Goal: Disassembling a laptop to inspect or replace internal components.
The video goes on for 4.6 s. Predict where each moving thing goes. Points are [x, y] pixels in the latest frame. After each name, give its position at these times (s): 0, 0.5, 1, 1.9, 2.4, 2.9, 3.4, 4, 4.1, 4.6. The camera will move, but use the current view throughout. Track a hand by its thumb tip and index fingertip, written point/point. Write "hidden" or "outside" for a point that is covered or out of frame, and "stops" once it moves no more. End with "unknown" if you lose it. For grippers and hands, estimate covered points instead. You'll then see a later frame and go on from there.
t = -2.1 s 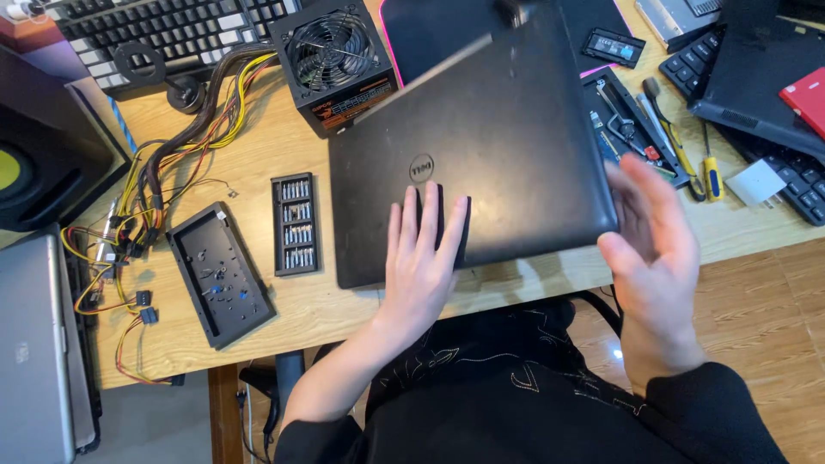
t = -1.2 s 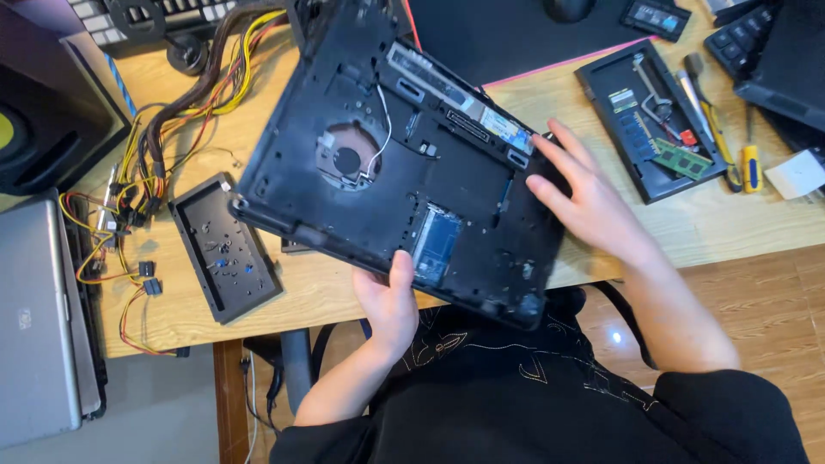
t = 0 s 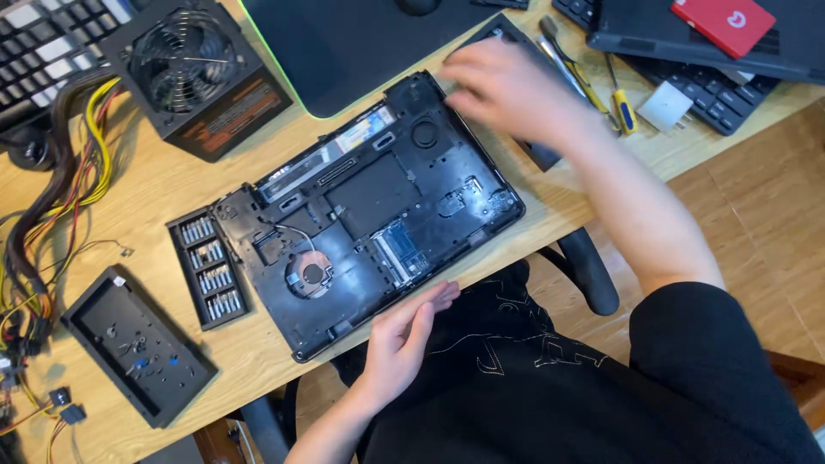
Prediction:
small green Wi-Fi card: [497, 73] [497, 73] [489, 73] [357, 173] [368, 156] [363, 166] [358, 169] [342, 171] [340, 174] [328, 185]
left hand: [431, 306]/[447, 282] [431, 292]/[438, 277] [441, 302]/[446, 286] [243, 231]/[235, 196] [263, 247]/[261, 224] [291, 233]/[281, 227] [322, 192]/[340, 187] [317, 205]/[312, 174] [322, 207]/[318, 187] [316, 207]/[319, 192]
right hand: [453, 102]/[444, 71] [599, 87]/[601, 80] [493, 88]/[489, 62] [366, 188]/[360, 170] [377, 164]/[373, 151] [371, 175]/[368, 161] [368, 179]/[363, 167] [351, 171]/[344, 160] [348, 174]/[341, 163] [340, 187]/[331, 176]

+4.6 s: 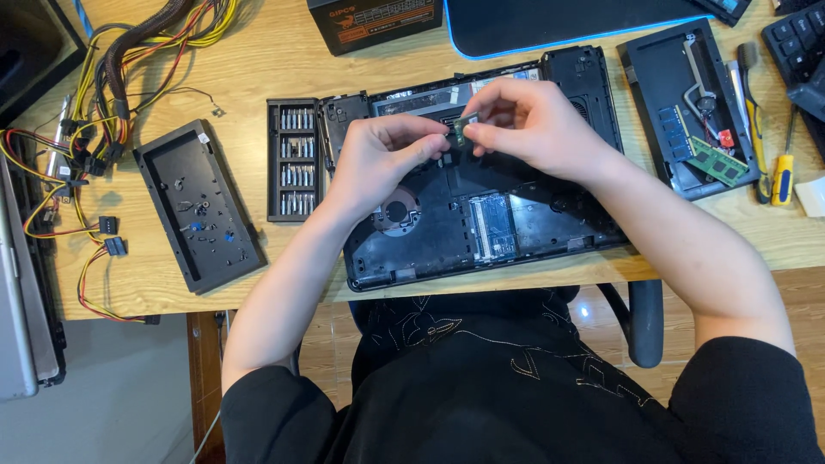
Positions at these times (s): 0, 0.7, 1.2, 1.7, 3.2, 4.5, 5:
left hand: [437, 144]/[443, 130] [437, 137]/[443, 135] [434, 135]/[438, 135] [435, 136]/[440, 136] [439, 135]/[437, 128] [431, 160]/[419, 131] [424, 164]/[427, 146]
right hand: [474, 133]/[467, 119] [469, 132]/[462, 119] [460, 142]/[462, 134] [462, 140]/[465, 133] [458, 148]/[465, 133] [481, 123]/[476, 110] [465, 125]/[459, 116]

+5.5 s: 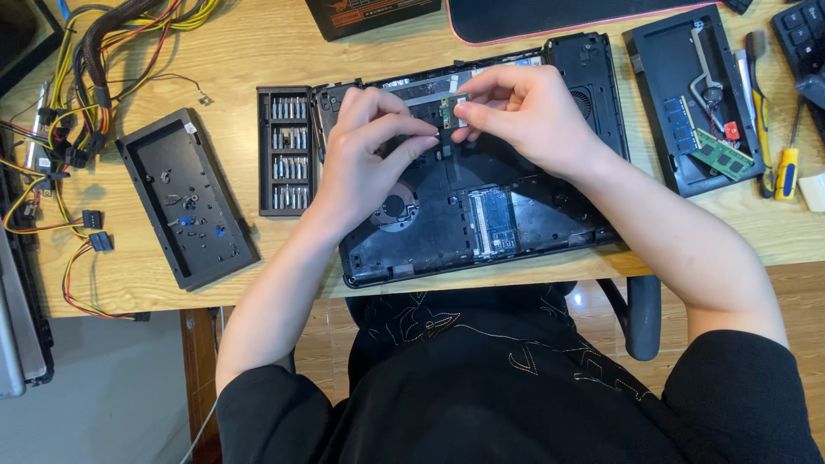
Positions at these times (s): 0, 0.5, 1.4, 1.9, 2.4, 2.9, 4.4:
right hand: [464, 112]/[456, 98] [463, 109]/[454, 98] [460, 116]/[454, 104] [461, 115]/[456, 105] [462, 115]/[456, 105] [462, 118]/[456, 108] [460, 124]/[459, 115]

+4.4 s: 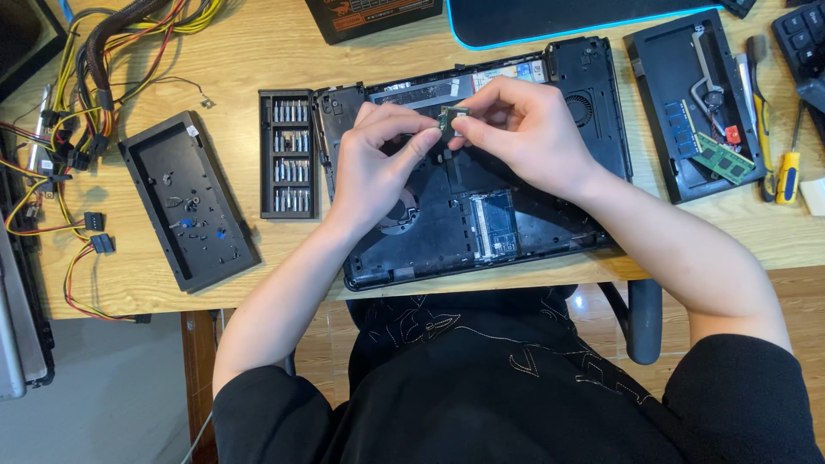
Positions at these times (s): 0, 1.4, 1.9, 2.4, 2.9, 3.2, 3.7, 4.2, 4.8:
small green Wi-Fi card: [451, 121] [452, 119] [456, 122] [460, 127] [384, 128] [362, 168] [344, 157] [360, 174] [365, 167]
left hand: [436, 138]/[435, 129] [435, 134]/[432, 125] [440, 139]/[436, 131] [437, 146]/[429, 117] [391, 175]/[397, 161] [348, 170]/[346, 138] [330, 158]/[330, 147] [352, 194]/[352, 166] [357, 183]/[359, 161]
right hand: [463, 127]/[462, 119] [466, 126]/[468, 119] [468, 131]/[464, 124] [472, 133]/[458, 110] [397, 124]/[387, 97] [370, 168]/[359, 143] [370, 187]/[374, 171] [386, 198]/[387, 184] [386, 193]/[385, 173]

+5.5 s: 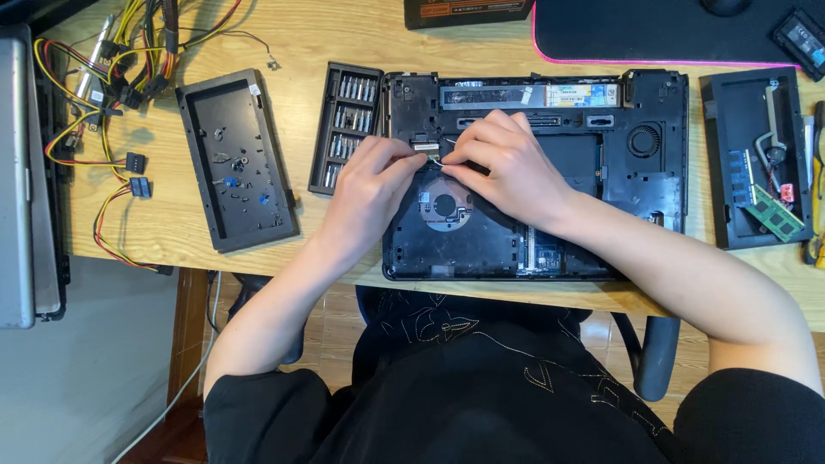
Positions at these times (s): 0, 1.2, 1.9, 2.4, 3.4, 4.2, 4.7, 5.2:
small green Wi-Fi card: [427, 153] [426, 141] [425, 140] stops
left hand: [413, 174]/[420, 156] [406, 166]/[422, 146] [411, 184]/[422, 141] [399, 177]/[413, 142] [400, 176]/[418, 137] [404, 184]/[417, 144] stops
right hand: [449, 176]/[452, 164] [449, 171]/[448, 161] [458, 164]/[456, 151] [446, 155]/[445, 142] [441, 154]/[445, 139] [437, 156]/[442, 144] stops

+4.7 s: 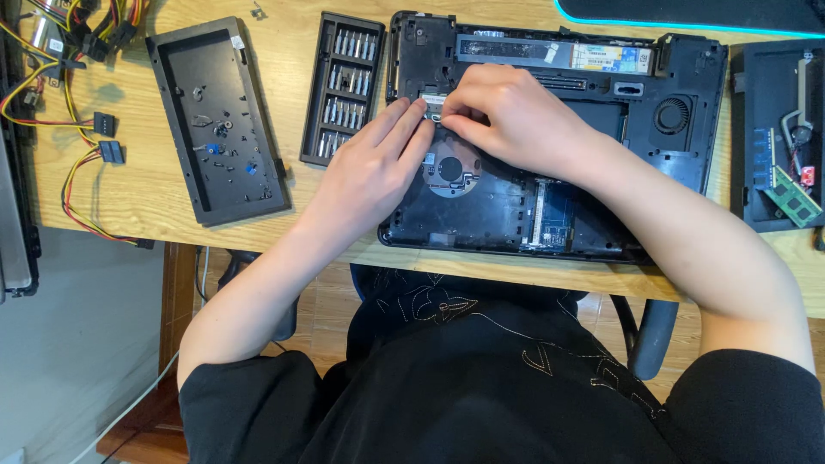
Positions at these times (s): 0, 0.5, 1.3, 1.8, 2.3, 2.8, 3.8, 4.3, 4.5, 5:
small green Wi-Fi card: [433, 104] [432, 104] [425, 100] [430, 104] [428, 103] [431, 100] [433, 104] [453, 102] stops
left hand: [408, 156]/[423, 116] [406, 156]/[421, 117] [407, 157]/[421, 109] [413, 157]/[429, 117] [414, 157]/[439, 113] [411, 153]/[427, 108] [408, 153]/[427, 102] [410, 149]/[442, 96] [421, 148]/[451, 99] [502, 174]/[504, 110]
right hand: [448, 126]/[453, 116] [449, 124]/[450, 112] [445, 121]/[445, 112] [475, 126]/[474, 112] [474, 127]/[468, 112] [475, 151]/[463, 126] [518, 149]/[501, 117] [608, 161]/[601, 126] [611, 162]/[605, 126] [592, 198]/[621, 128]

